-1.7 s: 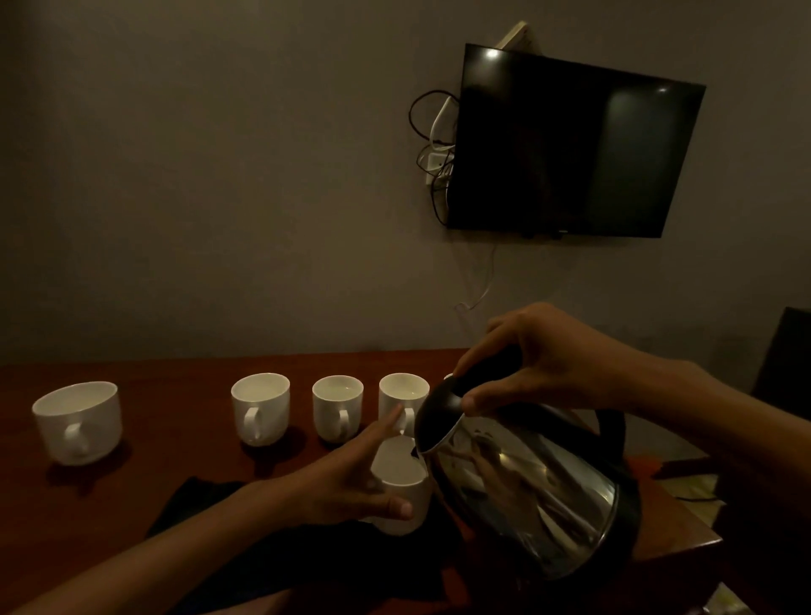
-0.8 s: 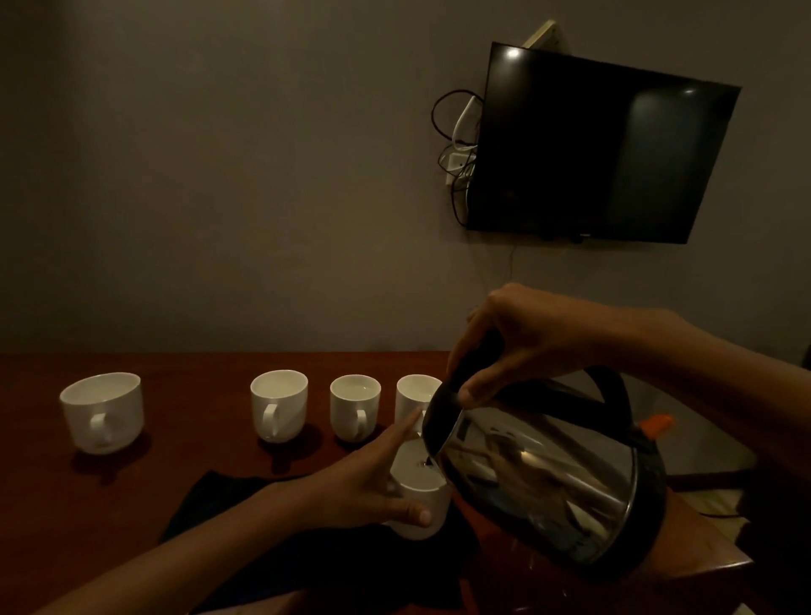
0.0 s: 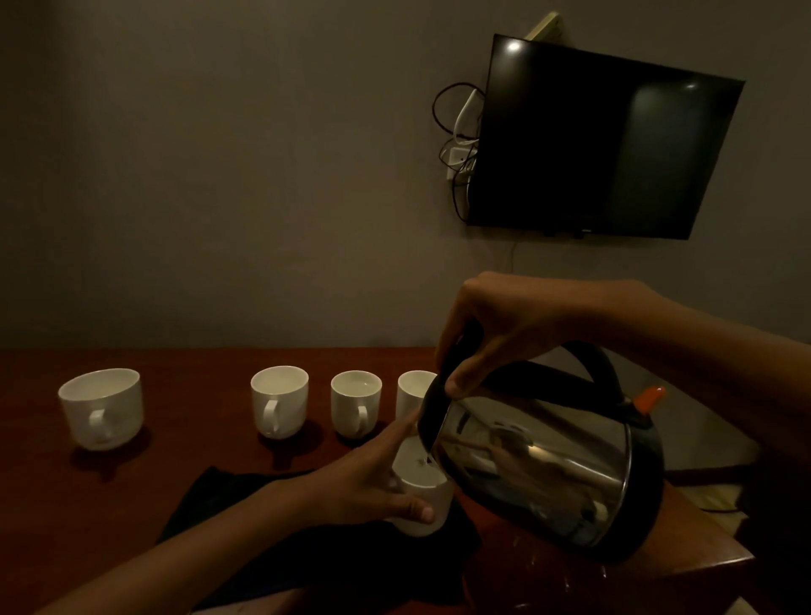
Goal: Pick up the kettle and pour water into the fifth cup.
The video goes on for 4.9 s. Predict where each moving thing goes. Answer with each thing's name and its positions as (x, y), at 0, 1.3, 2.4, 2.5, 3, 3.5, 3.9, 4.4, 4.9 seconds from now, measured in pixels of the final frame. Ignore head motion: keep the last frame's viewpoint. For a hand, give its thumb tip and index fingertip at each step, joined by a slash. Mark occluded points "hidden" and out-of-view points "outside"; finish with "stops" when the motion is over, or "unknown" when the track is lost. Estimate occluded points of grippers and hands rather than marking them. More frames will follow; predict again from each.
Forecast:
steel electric kettle: (542, 450) (535, 441) (533, 443) (534, 449) (540, 474) (527, 486) (469, 480) (388, 479) (322, 474)
white ceramic cup: (421, 488) (419, 490) (417, 489) (418, 489) (417, 492) (376, 469) (320, 456) (202, 452) (172, 429)
left hand: (425, 505)/(434, 401) (429, 505)/(438, 407) (427, 502)/(435, 410) (429, 502)/(435, 408) (430, 508)/(420, 397) (390, 480)/(366, 376) (339, 463)/(302, 353) (241, 453)/(185, 356) (214, 427)/(148, 358)
right hand: (447, 381)/(437, 369) (425, 382)/(418, 371) (426, 381)/(421, 370) (439, 375)/(430, 364) (490, 382)/(471, 358) (512, 403)/(494, 371) (468, 398)/(455, 359) (387, 400)/(383, 359) (328, 397)/(332, 358)

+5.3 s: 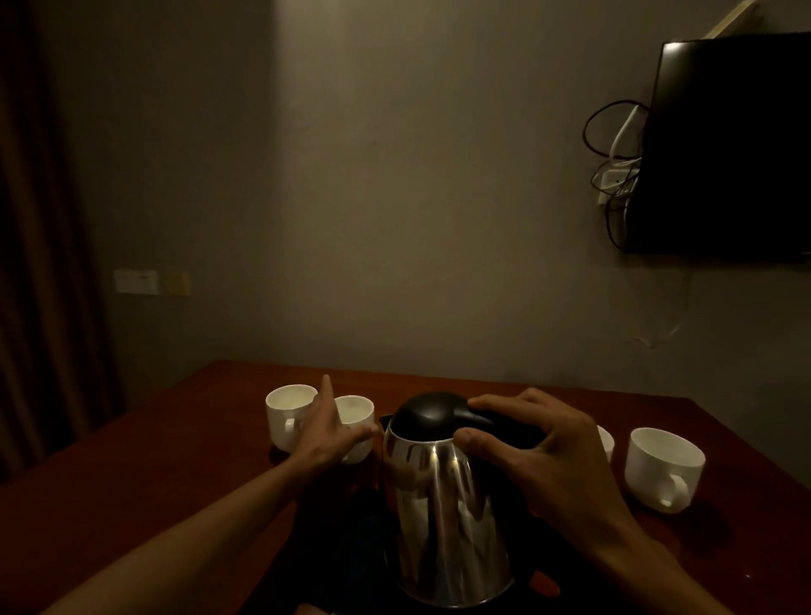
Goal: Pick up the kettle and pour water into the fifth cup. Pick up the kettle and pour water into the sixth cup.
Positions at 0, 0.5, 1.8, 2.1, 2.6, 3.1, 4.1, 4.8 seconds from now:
steel electric kettle: (454, 502) (441, 493) (374, 491) (373, 489) (378, 495) (477, 520) outside (770, 554)
white ceramic cup: (291, 417) (291, 417) (295, 413) (296, 413) (278, 422) (340, 468) (570, 566) (588, 574)
left hand: (382, 423)/(323, 372) (382, 419)/(334, 374) (327, 422)/(294, 371) (324, 412)/(286, 370) (306, 424)/(272, 365) (367, 481)/(347, 381) (586, 604)/(568, 457) (607, 614)/(584, 462)
right hand: (470, 445)/(470, 401) (459, 439)/(462, 397) (395, 451)/(398, 403) (394, 448)/(398, 401) (389, 434)/(402, 398) (482, 442)/(484, 392) (732, 503)/(686, 455) (651, 452)/(622, 424)

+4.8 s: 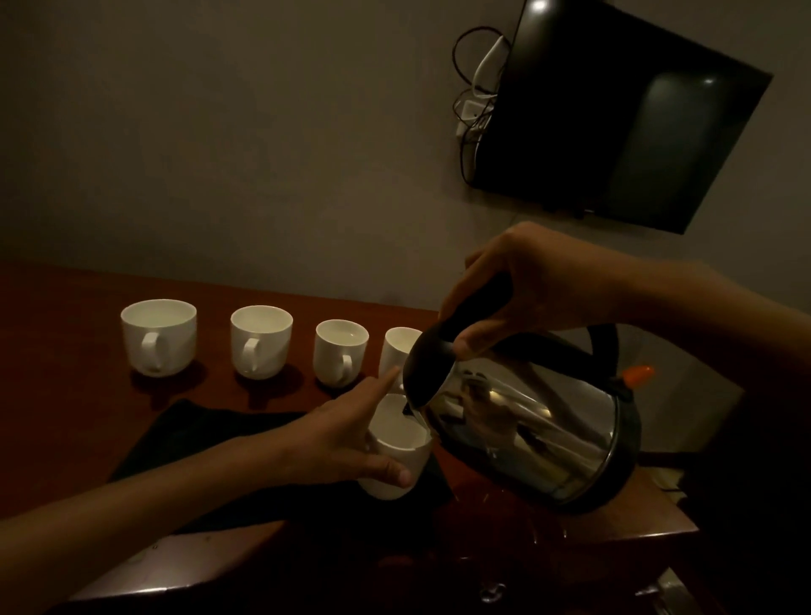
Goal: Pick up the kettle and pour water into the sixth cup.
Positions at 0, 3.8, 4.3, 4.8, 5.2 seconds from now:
steel electric kettle: (526, 408) hidden hidden (519, 373) (521, 387)
white ceramic cup: (397, 448) hidden (392, 451) (393, 443) (392, 427)

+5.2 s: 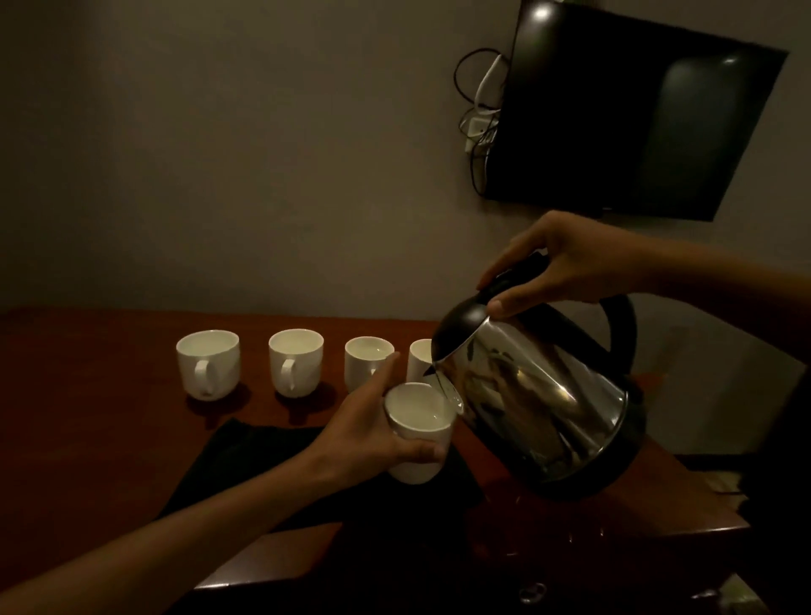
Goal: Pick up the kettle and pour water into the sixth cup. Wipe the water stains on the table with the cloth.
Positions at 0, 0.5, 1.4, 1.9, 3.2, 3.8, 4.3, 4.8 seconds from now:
steel electric kettle: (540, 387) (551, 409) (598, 405) (591, 398) stops
white ceramic cup: (419, 432) (429, 420) (483, 396) (480, 379) (349, 379) (202, 382) (107, 397) (122, 371)
left hand: (442, 453)/(413, 350) (472, 435)/(409, 340) (539, 407)/(454, 320) (520, 382)/(458, 312) (385, 376)/(321, 303) (237, 374)/(160, 306) (146, 386)/(55, 326) (158, 363)/(78, 314)
right hand: (505, 304)/(482, 291) (567, 336)/(546, 303) (638, 348)/(652, 327) (622, 349)/(638, 335) (418, 348)/(436, 316) (269, 364)/(290, 329) (182, 376)/(205, 337) (156, 376)/(183, 342)

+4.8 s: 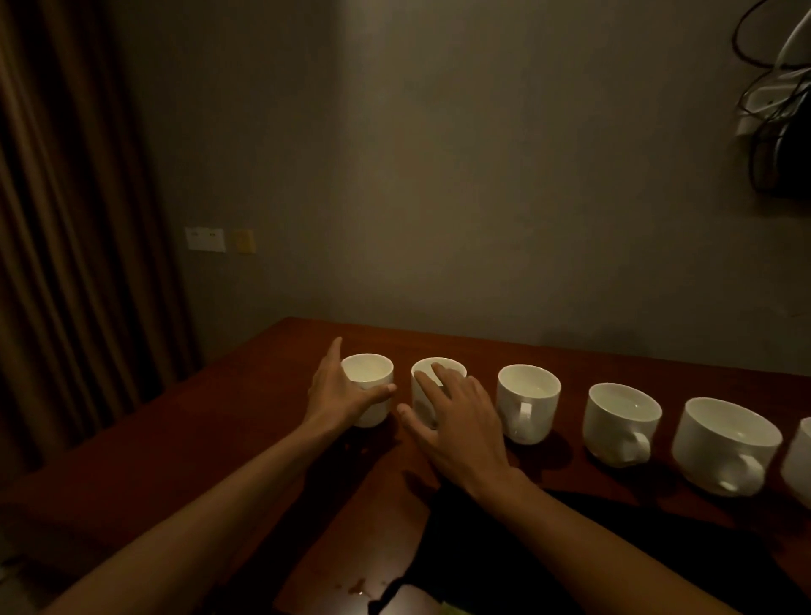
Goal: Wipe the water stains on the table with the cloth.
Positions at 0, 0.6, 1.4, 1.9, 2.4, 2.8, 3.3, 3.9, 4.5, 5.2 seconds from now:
dark cloth: (583, 558) (583, 558) (583, 558) (583, 558) (583, 558) (595, 554) (598, 558) (693, 611) outside outside
left hand: (397, 387)/(338, 334) (386, 412)/(338, 350) (382, 480)/(360, 424) (517, 516)/(501, 455) (610, 555)/(594, 491) (606, 558)/(593, 502) (620, 573)/(601, 511) outside/(698, 548) outside outside
right hand: (403, 405)/(418, 370) (401, 409)/(420, 369) (424, 443)/(444, 395) (543, 498)/(557, 445) (658, 561)/(668, 502) (654, 572)/(657, 517) (664, 589)/(668, 524) outside/(787, 577) outside outside

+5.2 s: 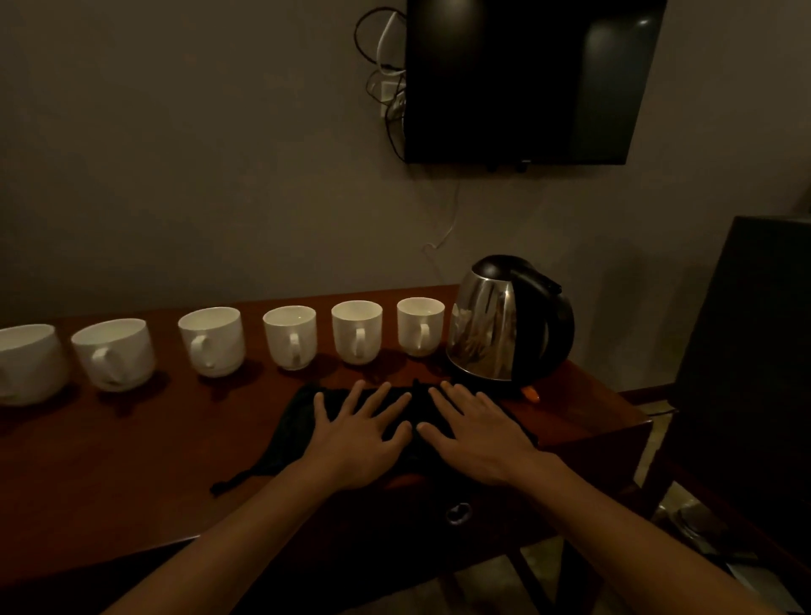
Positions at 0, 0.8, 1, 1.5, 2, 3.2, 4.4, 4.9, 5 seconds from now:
dark cloth: (399, 431) (245, 439) (179, 455) (21, 493) outside outside outside outside outside
left hand: (410, 422)/(410, 386) (258, 430)/(262, 395) (197, 443)/(204, 406) (46, 477)/(56, 434) outside outside outside outside outside
right hand: (421, 424)/(431, 383) (271, 428)/(284, 383) (209, 444)/(227, 395) (58, 482)/(94, 423) outside outside outside outside outside

